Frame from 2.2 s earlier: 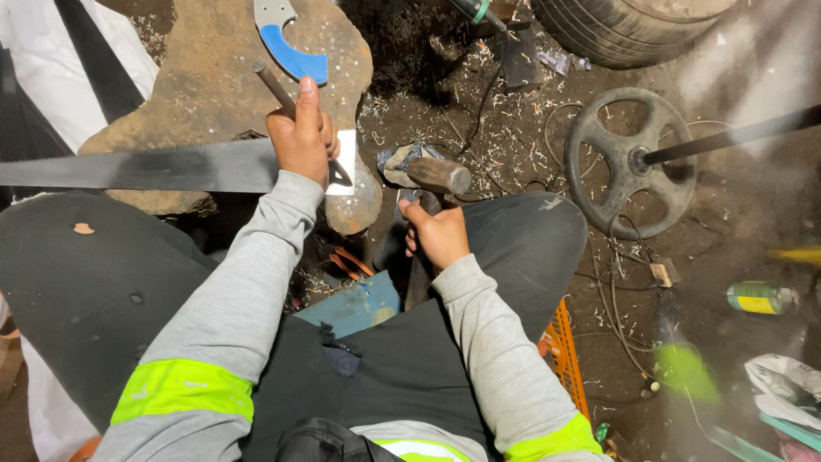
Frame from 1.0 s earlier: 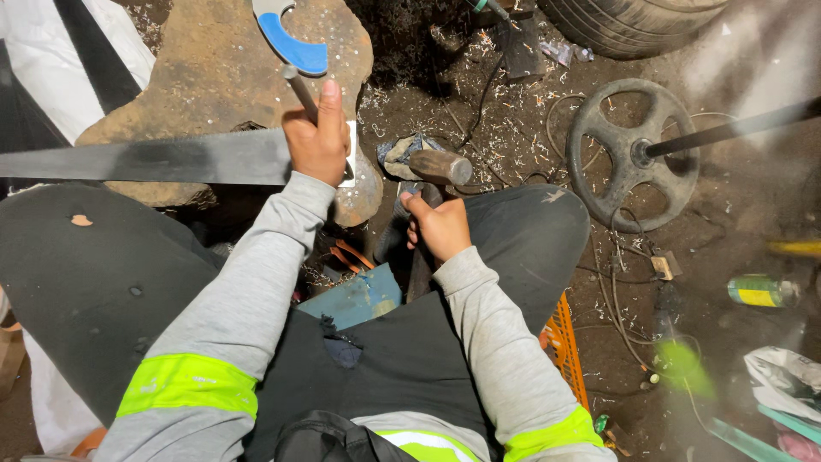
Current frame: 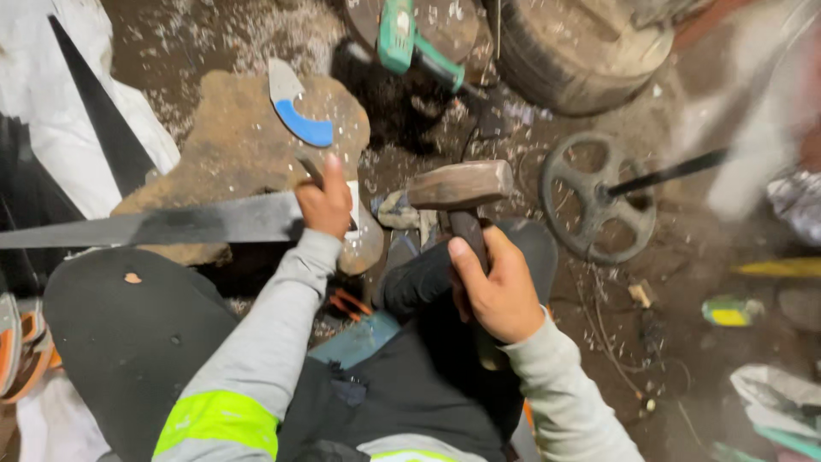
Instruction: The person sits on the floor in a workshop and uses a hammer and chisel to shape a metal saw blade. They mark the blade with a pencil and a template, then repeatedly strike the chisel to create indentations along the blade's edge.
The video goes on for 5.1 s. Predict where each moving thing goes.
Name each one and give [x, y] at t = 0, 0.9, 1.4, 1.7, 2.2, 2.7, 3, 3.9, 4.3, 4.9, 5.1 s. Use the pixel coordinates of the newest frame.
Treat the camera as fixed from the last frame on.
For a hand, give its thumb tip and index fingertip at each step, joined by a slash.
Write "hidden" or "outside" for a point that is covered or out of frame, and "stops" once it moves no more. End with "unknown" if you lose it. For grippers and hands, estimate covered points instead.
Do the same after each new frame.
small sledge hammer: [464, 225] [447, 256] [445, 257] [453, 257] [422, 202] [413, 228] [527, 234] [460, 284] [457, 281] [470, 291] [507, 307]
steel punch chisel: [325, 189] [300, 185] [306, 186] [343, 195] [369, 209] [362, 214] [325, 181] [332, 200] [345, 208] [352, 220] [323, 203]
left hand: [335, 158]/[344, 189] [300, 152]/[304, 191] [311, 158]/[316, 196] [359, 172]/[357, 203] [387, 197]/[385, 200] [379, 195]/[379, 206] [343, 164]/[344, 194] [355, 181]/[353, 216] [368, 191]/[357, 224] [370, 195]/[360, 225] [345, 181]/[344, 215]
right hand: [452, 244]/[454, 250] [437, 267]/[438, 280] [434, 270]/[438, 284] [441, 275]/[440, 273] [426, 239]/[447, 229] [456, 232]/[471, 208] [509, 274]/[509, 267] [444, 306]/[450, 303] [442, 306]/[452, 305] [456, 318]/[458, 316] [481, 340]/[482, 351]

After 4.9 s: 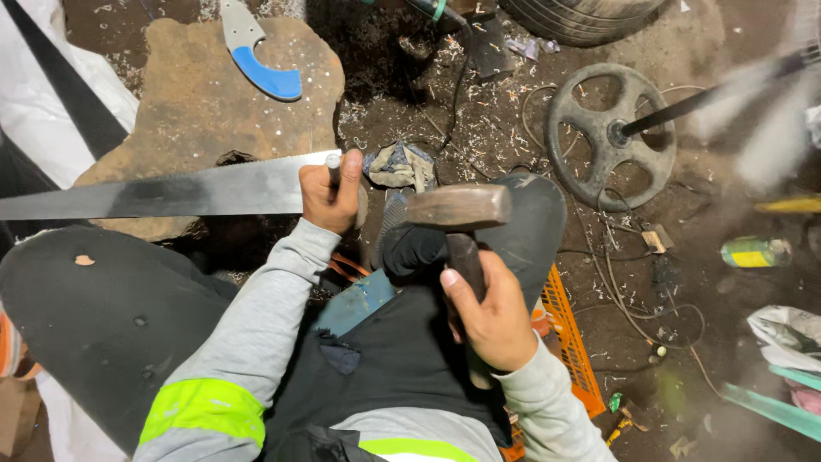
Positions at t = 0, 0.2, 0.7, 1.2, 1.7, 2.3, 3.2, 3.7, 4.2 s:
small sledge hammer: [463, 249] [502, 265] [459, 208] outside [490, 193] [422, 291] [405, 196] [427, 185] [421, 251]
steel punch chisel: [335, 180] [301, 163] [342, 171] [355, 175] [348, 176] [303, 161] [361, 197] [352, 178] [224, 186]
long tapered steel saw blade: [180, 194] [180, 194] [180, 194] [180, 194] [180, 194] [180, 194] [180, 194] [180, 194] [154, 205]
left hand: [351, 150]/[344, 185] [323, 136]/[327, 175] [359, 152]/[357, 171] [372, 168]/[371, 169] [359, 151]/[351, 175] [321, 138]/[327, 180] [370, 180]/[369, 183] [373, 175]/[375, 173] [270, 190]/[255, 152]
right hand: [449, 278]/[452, 276] [475, 300]/[477, 312] [440, 247]/[457, 212] [456, 206]/[499, 166] [471, 248]/[481, 221] [418, 313]/[437, 319] [407, 230]/[433, 206] [422, 244]/[449, 234] [412, 264]/[420, 277]

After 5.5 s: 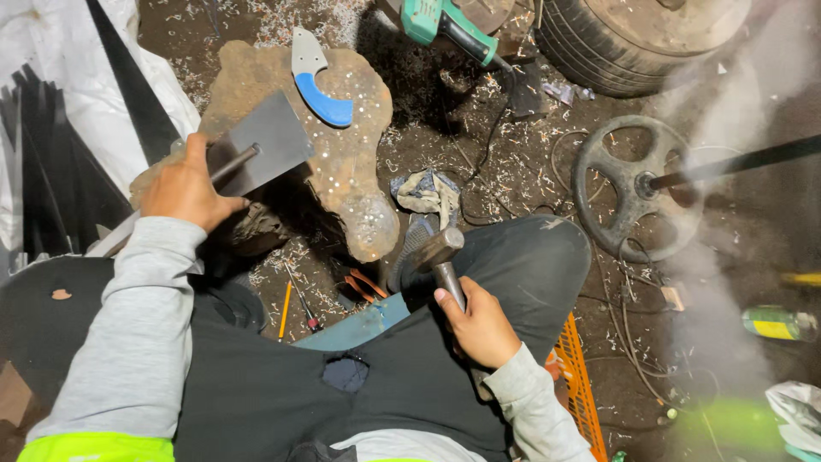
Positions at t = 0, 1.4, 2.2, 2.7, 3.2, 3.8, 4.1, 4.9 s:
small sledge hammer: [445, 275] [433, 279] [435, 259] [433, 259] [429, 172] [424, 161] [443, 216] [430, 248]
steel punch chisel: [192, 193] [216, 214] [303, 131] [320, 139] [370, 170] [353, 148] [288, 111] [221, 201]
left hand: [247, 205]/[212, 146] [272, 223]/[244, 153] [300, 88]/[311, 140] [336, 104]/[342, 146] [387, 150]/[384, 163] [380, 148]/[382, 152] [306, 83]/[313, 121] [280, 215]/[274, 161]
right hand: [438, 293]/[451, 307] [426, 297]/[443, 311] [422, 281]/[427, 283] [421, 279]/[429, 286] [424, 210]/[446, 189] [421, 215]/[440, 200] [433, 241]/[438, 249] [418, 259]/[423, 275]

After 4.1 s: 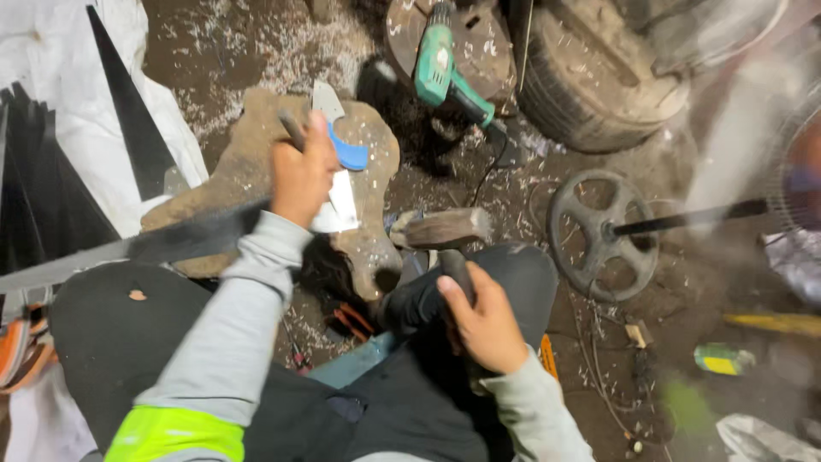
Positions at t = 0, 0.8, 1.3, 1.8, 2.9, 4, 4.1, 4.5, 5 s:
small sledge hammer: [450, 257] [429, 284] [431, 279] [401, 256] [440, 252] stops
steel punch chisel: [307, 151] [233, 232] [263, 236] [262, 231] [283, 261] [339, 209] [344, 212] [328, 204] [325, 206]
long tapered steel saw blade: [192, 236] [202, 236] [212, 251] [204, 255] [223, 229] [205, 226] stops
left hand: [327, 129]/[328, 162] [288, 248]/[287, 196] [317, 256]/[303, 244] [328, 251]/[302, 242] [314, 264]/[330, 232] [354, 176]/[346, 209] [347, 169]/[343, 211] [327, 165]/[322, 206] [325, 166]/[323, 205]
right hand: [441, 280]/[444, 287] [417, 295]/[421, 310] [420, 289]/[422, 302] [393, 269]/[410, 262] [431, 258]/[430, 272] [427, 258]/[426, 271] stops

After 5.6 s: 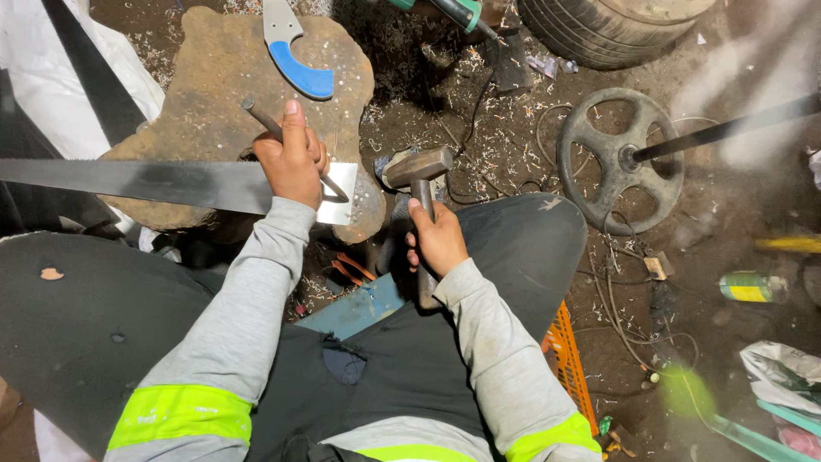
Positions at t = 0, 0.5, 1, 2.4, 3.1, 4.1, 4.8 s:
small sledge hammer: [421, 194] [420, 194] [457, 186] [446, 280] [455, 206] [500, 185] [362, 208]
steel punch chisel: [296, 151] [302, 153] [365, 187] [310, 154] [362, 183] [348, 168] [286, 178]
left hand: [291, 103]/[299, 148] [305, 110]/[312, 158] [380, 158]/[379, 165] [331, 127]/[336, 168] [382, 163]/[378, 174] [373, 149]/[363, 170] [297, 134]/[304, 171]
right hand: [412, 201]/[409, 211] [413, 204]/[411, 215] [454, 229]/[469, 203] [441, 301]/[444, 311] [439, 243]/[455, 224] [475, 230]/[486, 239] [365, 227]/[383, 221]

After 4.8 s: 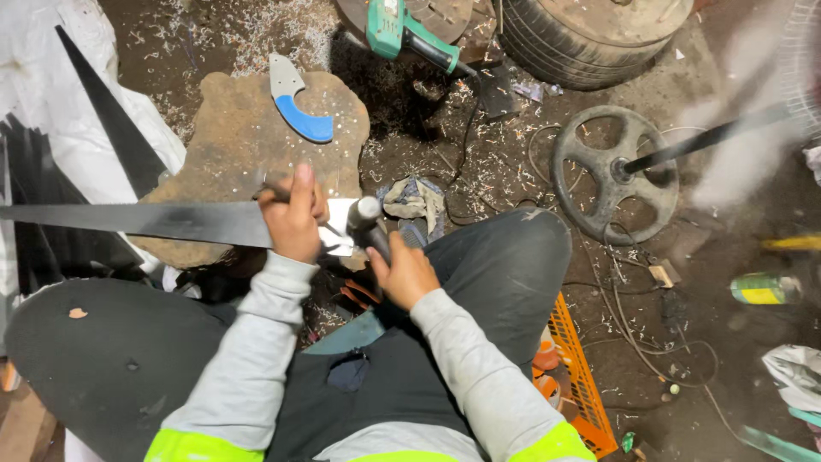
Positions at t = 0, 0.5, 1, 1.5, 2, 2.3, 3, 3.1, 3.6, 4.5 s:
small sledge hammer: [371, 235] [435, 216] [404, 217] [383, 211] [417, 215] [456, 209] [439, 213] [440, 212] [429, 219] [427, 224]
steel punch chisel: [300, 210] [207, 229] [236, 236] [240, 235] [235, 239] [251, 219] [235, 253] [217, 255] [311, 169] [303, 175]
long tapered steel saw blade: [186, 221] [196, 219] [197, 257] [204, 256] [206, 259] [206, 224] [223, 225] stops
left hand: [308, 171]/[316, 203] [247, 238]/[268, 203] [297, 231]/[283, 221] [302, 225]/[286, 221] [288, 234]/[286, 219] [285, 227]/[286, 211] [285, 248]/[284, 222] [279, 247]/[273, 232] [319, 135]/[319, 172] [296, 139]/[303, 177]
right hand: [375, 252]/[391, 246] [428, 220]/[425, 235] [394, 230]/[404, 235] [380, 233]/[401, 227] [408, 229]/[418, 232] [448, 215]/[444, 233] [432, 217]/[430, 232] [432, 217]/[430, 230] [421, 225]/[421, 242] [417, 231]/[415, 246]

